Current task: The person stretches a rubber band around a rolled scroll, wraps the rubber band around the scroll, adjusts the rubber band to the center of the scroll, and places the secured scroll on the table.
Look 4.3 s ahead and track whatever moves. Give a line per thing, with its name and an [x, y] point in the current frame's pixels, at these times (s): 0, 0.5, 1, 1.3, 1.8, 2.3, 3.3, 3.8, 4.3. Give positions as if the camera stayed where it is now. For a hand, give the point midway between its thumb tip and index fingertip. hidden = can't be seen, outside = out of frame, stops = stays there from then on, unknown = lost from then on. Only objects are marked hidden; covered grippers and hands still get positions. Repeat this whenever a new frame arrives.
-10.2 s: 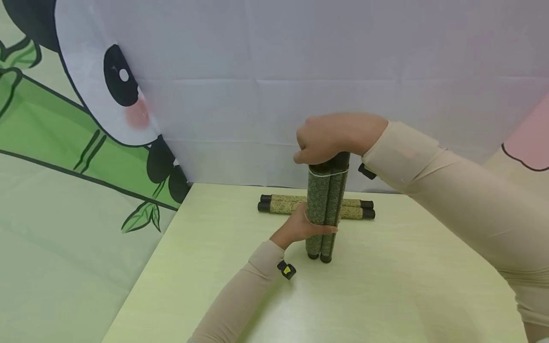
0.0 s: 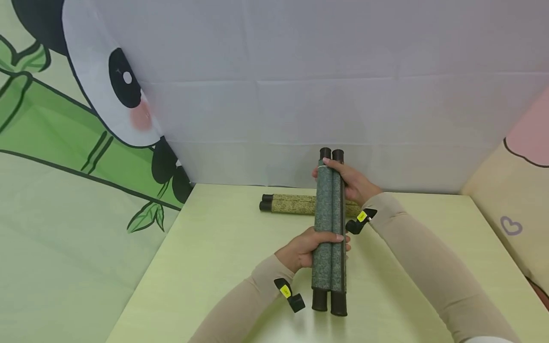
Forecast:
right hand: [312, 164] [311, 167] [313, 159] [309, 169] [308, 176] [311, 161] [310, 175] [313, 160] [308, 174]

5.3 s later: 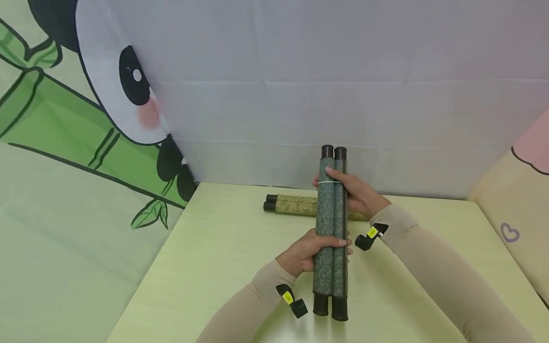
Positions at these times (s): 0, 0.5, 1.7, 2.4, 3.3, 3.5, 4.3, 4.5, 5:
white rubber band: [330, 182] [328, 186] [329, 189] [328, 192] [324, 193] [323, 198] stops
right hand: [314, 172] [313, 186] [314, 180] [314, 191] [310, 191] [308, 198] [312, 181] [311, 187] [311, 197]

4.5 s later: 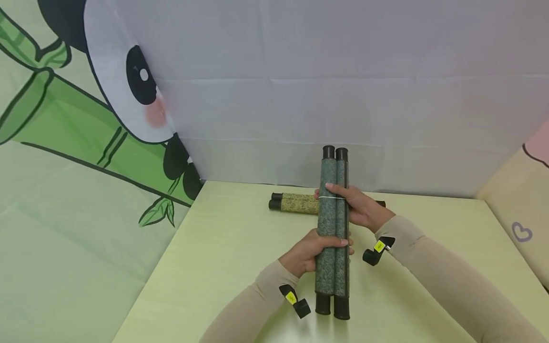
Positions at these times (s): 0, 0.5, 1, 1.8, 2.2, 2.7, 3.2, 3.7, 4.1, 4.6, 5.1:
gray-green rolled scroll: [333, 226] [334, 225] [335, 226] [333, 224] [334, 222] [339, 209] [336, 205] [335, 203] [335, 207] [336, 206] [339, 209]
white rubber band: [332, 197] [330, 199] [335, 199] [330, 200] [330, 199] [341, 188] [333, 183] [333, 188] [335, 191] stops
right hand: [316, 185] [316, 195] [319, 177] [315, 198] [315, 198] [327, 173] [320, 177] [318, 185] [324, 175] [317, 179] [321, 184]

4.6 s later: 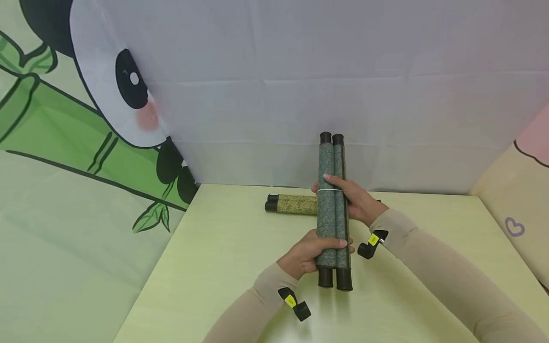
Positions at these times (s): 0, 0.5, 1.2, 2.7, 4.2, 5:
gray-green rolled scroll: [332, 206] [335, 209] [335, 208] [337, 215] [327, 243] [326, 231]
white rubber band: [330, 190] [332, 192] [331, 195] [331, 203] [316, 239] [320, 231]
left hand: [339, 236] [341, 238] [341, 238] [319, 256] [300, 237] [304, 231]
right hand: [312, 179] [317, 185] [316, 190] [325, 212] [328, 238] [333, 232]

